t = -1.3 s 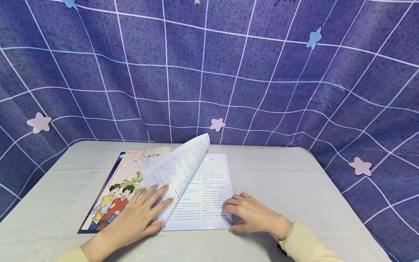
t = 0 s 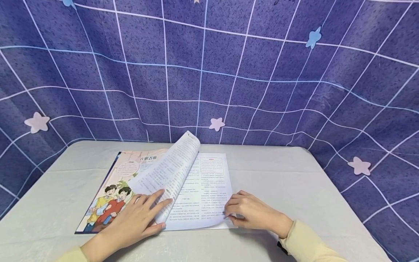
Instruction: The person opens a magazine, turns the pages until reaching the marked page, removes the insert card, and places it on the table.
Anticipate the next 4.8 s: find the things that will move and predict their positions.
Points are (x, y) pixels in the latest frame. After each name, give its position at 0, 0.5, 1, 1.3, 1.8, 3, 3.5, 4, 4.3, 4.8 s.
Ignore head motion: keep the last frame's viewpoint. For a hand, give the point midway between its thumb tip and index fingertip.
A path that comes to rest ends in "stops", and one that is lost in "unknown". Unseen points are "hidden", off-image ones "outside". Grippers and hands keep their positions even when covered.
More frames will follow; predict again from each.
right hand: (224, 218) (224, 220) (226, 222) (226, 223) (225, 225) (225, 212) (223, 206) (222, 202) (220, 200) (219, 198)

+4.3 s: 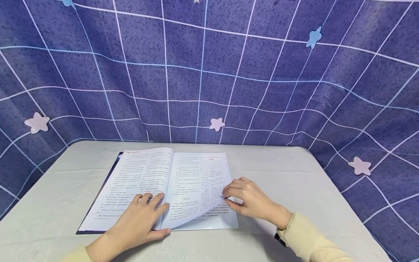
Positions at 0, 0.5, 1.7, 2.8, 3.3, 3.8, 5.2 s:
left hand: (165, 218) (167, 218) (166, 214) (164, 210) (163, 206) (162, 203) (166, 209)
right hand: (220, 200) (219, 198) (219, 191) (220, 194) (219, 201) (219, 208) (220, 220)

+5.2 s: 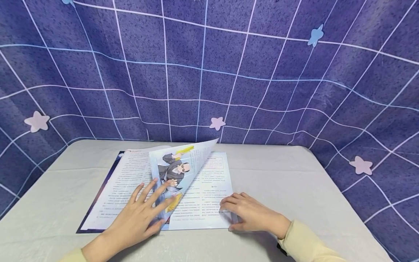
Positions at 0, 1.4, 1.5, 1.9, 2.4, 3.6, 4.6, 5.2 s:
right hand: (220, 219) (223, 220) (224, 220) (226, 219) (228, 219) (226, 221) (226, 214) (225, 209)

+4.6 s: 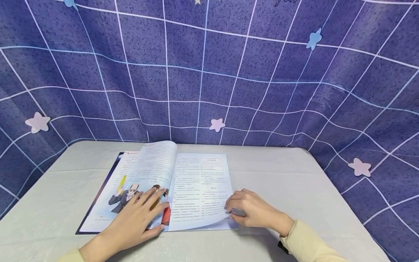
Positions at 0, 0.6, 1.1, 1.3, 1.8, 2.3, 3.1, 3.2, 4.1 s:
right hand: (225, 215) (225, 210) (223, 205) (222, 203) (220, 201) (218, 199) (220, 189) (220, 187) (220, 191)

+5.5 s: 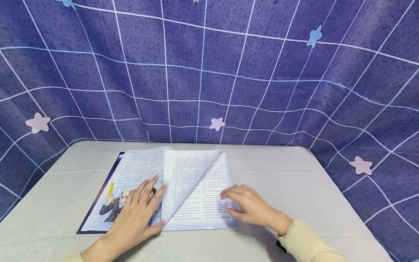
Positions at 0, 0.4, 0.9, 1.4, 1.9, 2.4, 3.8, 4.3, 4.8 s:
left hand: (161, 204) (164, 206) (165, 209) (166, 210) (165, 211) (164, 211) (164, 211) stops
right hand: (220, 204) (219, 210) (220, 216) (221, 218) (221, 220) (222, 222) (223, 221) stops

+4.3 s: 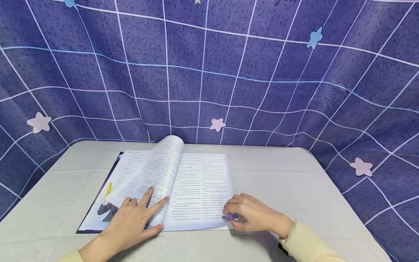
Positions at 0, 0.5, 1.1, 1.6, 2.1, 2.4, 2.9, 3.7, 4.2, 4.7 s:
right hand: (224, 220) (224, 219) (224, 219) (224, 221) (224, 221) (225, 216) (224, 212) (222, 205) (220, 202) (219, 200)

